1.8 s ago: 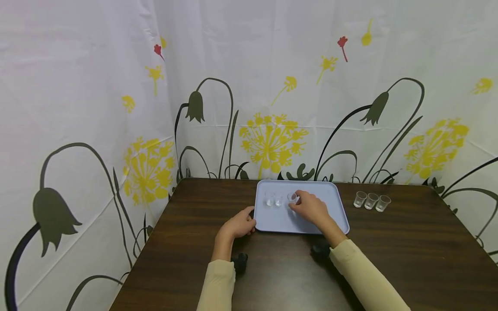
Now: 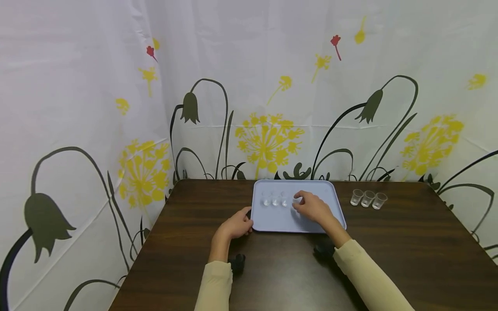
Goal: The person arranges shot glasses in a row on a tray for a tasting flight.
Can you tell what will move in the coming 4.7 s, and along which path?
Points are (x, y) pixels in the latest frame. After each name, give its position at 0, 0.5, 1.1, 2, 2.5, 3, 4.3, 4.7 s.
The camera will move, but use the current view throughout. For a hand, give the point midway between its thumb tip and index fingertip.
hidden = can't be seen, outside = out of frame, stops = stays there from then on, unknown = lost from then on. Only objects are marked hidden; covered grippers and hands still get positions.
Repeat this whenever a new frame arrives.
clear shot glass: (356, 198) (356, 198) (356, 198) (357, 197) (354, 197) (350, 198) (344, 192) (340, 192)
right hand: (284, 201) (310, 193) (345, 189) (347, 193) (343, 194) (339, 196) (332, 189) (325, 190)

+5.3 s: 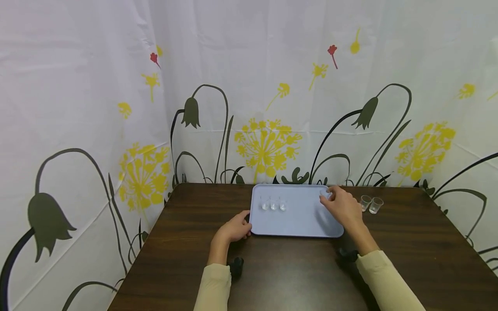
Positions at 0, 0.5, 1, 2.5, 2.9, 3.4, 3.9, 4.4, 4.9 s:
clear shot glass: (325, 198) (315, 200) (306, 202) (293, 203) stops
right hand: (313, 194) (304, 195) (296, 197) (283, 200) (289, 202) (311, 201) (339, 192) (356, 196) (355, 199)

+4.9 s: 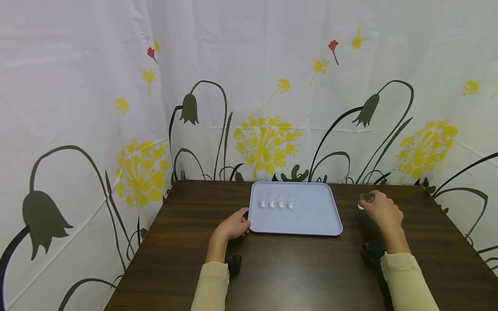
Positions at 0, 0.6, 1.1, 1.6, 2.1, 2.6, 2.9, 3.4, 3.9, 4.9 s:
clear shot glass: (364, 201) (358, 200) (355, 200) (354, 200) (352, 198) (346, 195) (342, 194) (335, 195) (322, 198) (308, 202)
right hand: (355, 197) (347, 199) (343, 197) (342, 198) (339, 196) (333, 193) (329, 193) (318, 195) (309, 198) (298, 200)

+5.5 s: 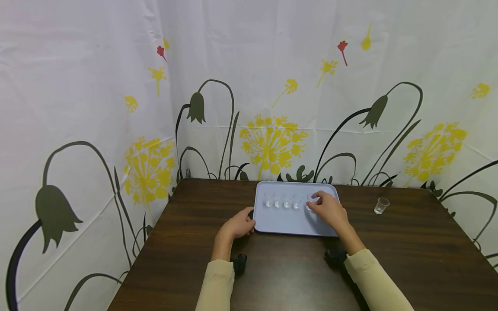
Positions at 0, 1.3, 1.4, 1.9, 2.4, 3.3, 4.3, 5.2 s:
right hand: (300, 200) (296, 200) (296, 200) (303, 201) (326, 194) (369, 190) (368, 200) (369, 203)

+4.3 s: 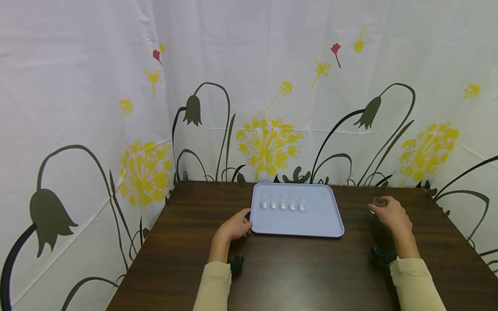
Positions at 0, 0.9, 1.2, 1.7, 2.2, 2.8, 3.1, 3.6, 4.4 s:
clear shot glass: (378, 204) (376, 205) (376, 205) (376, 205) (374, 204) (367, 203) (361, 201) (348, 200) (331, 200)
right hand: (364, 200) (365, 203) (366, 202) (365, 203) (363, 201) (357, 199) (351, 198) (335, 200) (318, 200)

